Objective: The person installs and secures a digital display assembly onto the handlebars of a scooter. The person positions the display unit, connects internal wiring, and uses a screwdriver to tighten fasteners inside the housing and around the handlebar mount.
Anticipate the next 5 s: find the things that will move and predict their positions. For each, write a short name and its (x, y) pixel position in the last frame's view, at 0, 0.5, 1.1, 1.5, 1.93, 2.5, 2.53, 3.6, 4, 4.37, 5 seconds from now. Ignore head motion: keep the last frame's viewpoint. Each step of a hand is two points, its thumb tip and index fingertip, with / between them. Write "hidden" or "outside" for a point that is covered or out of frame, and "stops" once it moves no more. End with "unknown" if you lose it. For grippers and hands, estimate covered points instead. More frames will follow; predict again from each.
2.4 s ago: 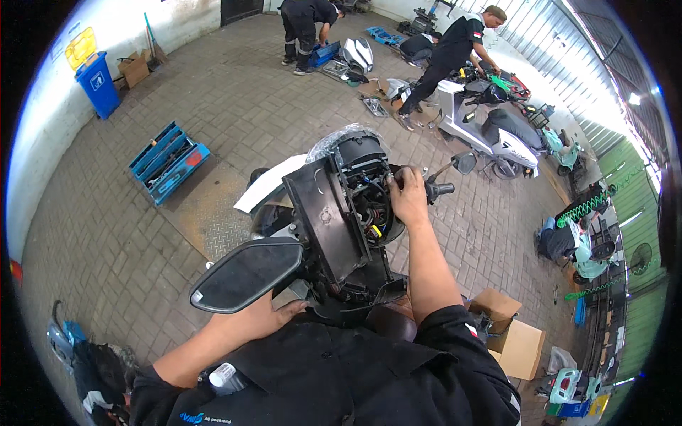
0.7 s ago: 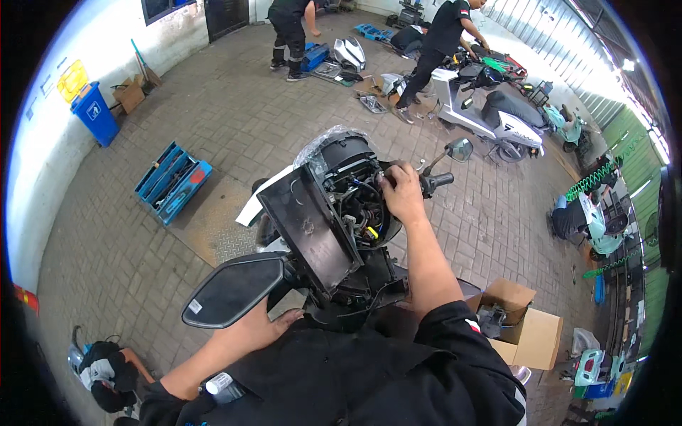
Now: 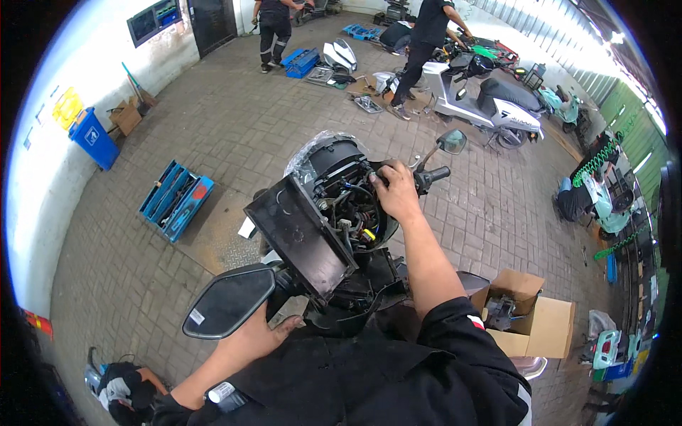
ratchet wrench with green-black handle: hidden hidden hidden hidden hidden hidden hidden (386, 267) (386, 266) (379, 265) (360, 278)
left hand: (298, 321)/(264, 282) (284, 319)/(256, 285) (277, 312)/(246, 283) (278, 311)/(245, 281) (278, 316)/(248, 286) (278, 319)/(248, 280) (276, 319)/(247, 280) (222, 311)/(212, 309) (204, 305)/(193, 299) (199, 304)/(188, 293) (190, 325)/(181, 308)
right hand: (372, 179)/(379, 175) (368, 178)/(373, 174) (359, 177)/(365, 171) (359, 177)/(365, 172) (358, 179)/(365, 172) (364, 178)/(371, 166) (365, 177)/(372, 165) (342, 301)/(351, 297) (368, 265)/(382, 267) (368, 266)/(375, 270) (348, 282)/(347, 282)

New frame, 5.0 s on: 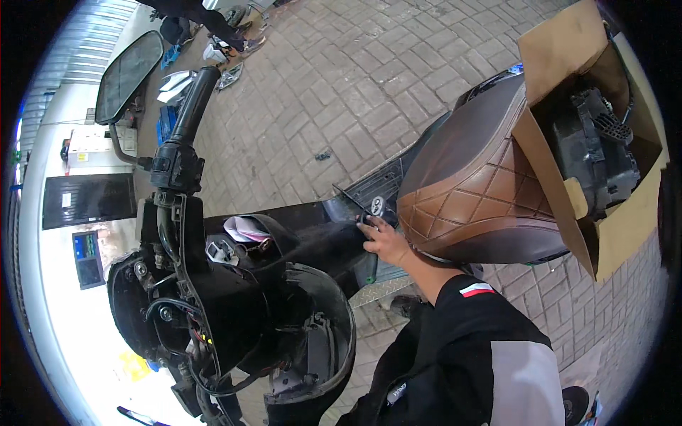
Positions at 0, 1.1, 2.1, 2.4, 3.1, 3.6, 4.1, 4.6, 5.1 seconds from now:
ratchet wrench with green-black handle: (372, 236) hidden hidden hidden (72, 373) (130, 317) (128, 306) (120, 316) (115, 325)

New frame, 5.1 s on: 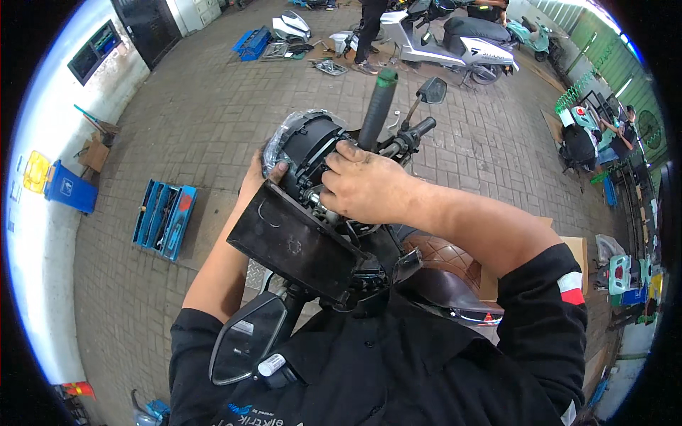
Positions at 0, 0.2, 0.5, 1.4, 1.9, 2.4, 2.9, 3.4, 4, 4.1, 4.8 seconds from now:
ratchet wrench with green-black handle: (361, 149) (369, 151) (372, 172) (371, 159) (370, 174) (369, 172) (372, 173) (364, 162) (364, 156) (352, 144) (376, 162)
left hand: (287, 160)/(270, 142) (286, 161)/(271, 142) (285, 161)/(268, 142) (311, 215)/(320, 196) (307, 217)/(320, 199) stops
right hand: (338, 201)/(339, 196) (342, 206)/(337, 197) (347, 223)/(334, 199) (345, 219)/(332, 186) (337, 226)/(333, 189) (343, 217)/(338, 198) (363, 194)/(358, 185) (362, 177)/(355, 180) (355, 180)/(349, 180) (347, 182)/(343, 181) (354, 193)/(353, 194)

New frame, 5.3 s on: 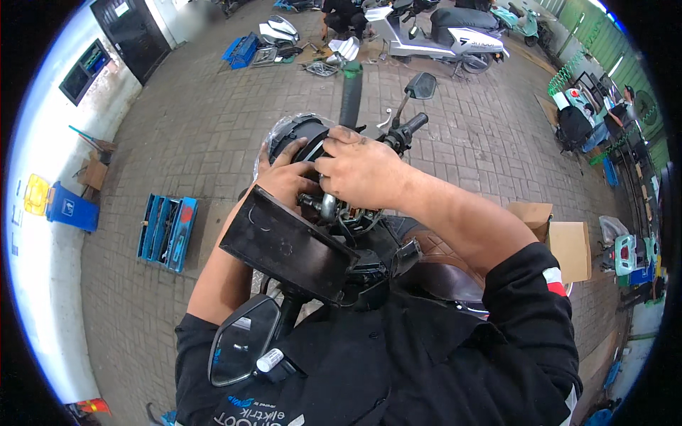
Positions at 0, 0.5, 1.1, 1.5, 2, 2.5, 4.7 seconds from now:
ratchet wrench with green-black handle: (341, 144) (359, 156) (336, 150) (353, 155) (354, 148) (361, 171) (356, 157)
right hand: (340, 186)/(340, 184) (347, 190)/(343, 189) (334, 195)/(334, 193) (346, 184)/(340, 188) (344, 203)/(338, 189) (346, 215)/(339, 193) (345, 205)/(339, 195)

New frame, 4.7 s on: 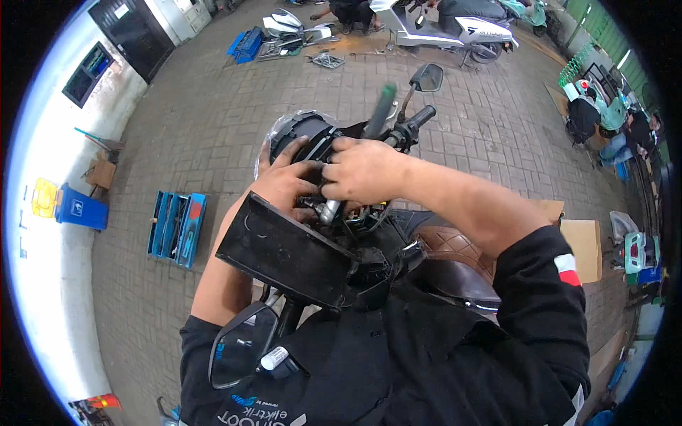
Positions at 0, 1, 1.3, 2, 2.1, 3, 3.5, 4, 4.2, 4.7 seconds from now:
ratchet wrench with green-black handle: (359, 153) (346, 141) (367, 172) (362, 149) (350, 141) (368, 167) (356, 143) (329, 136) (351, 147) (340, 139)
left hand: (305, 216)/(320, 196) (302, 216)/(319, 199) (310, 216)/(325, 198) (307, 219)/(321, 197) (307, 218)/(321, 196) (310, 217)/(323, 196) (305, 217)/(321, 192) (305, 205)/(319, 179) (305, 214)/(319, 191) (307, 219)/(317, 192)
right hand: (348, 203)/(342, 193) (346, 202)/(336, 188) (355, 214)/(346, 194) (354, 208)/(347, 190) (352, 204)/(343, 188) (357, 210)/(348, 194) (350, 195)/(346, 189) (329, 202)/(330, 196) (342, 201)/(337, 194) (341, 197)/(337, 187)

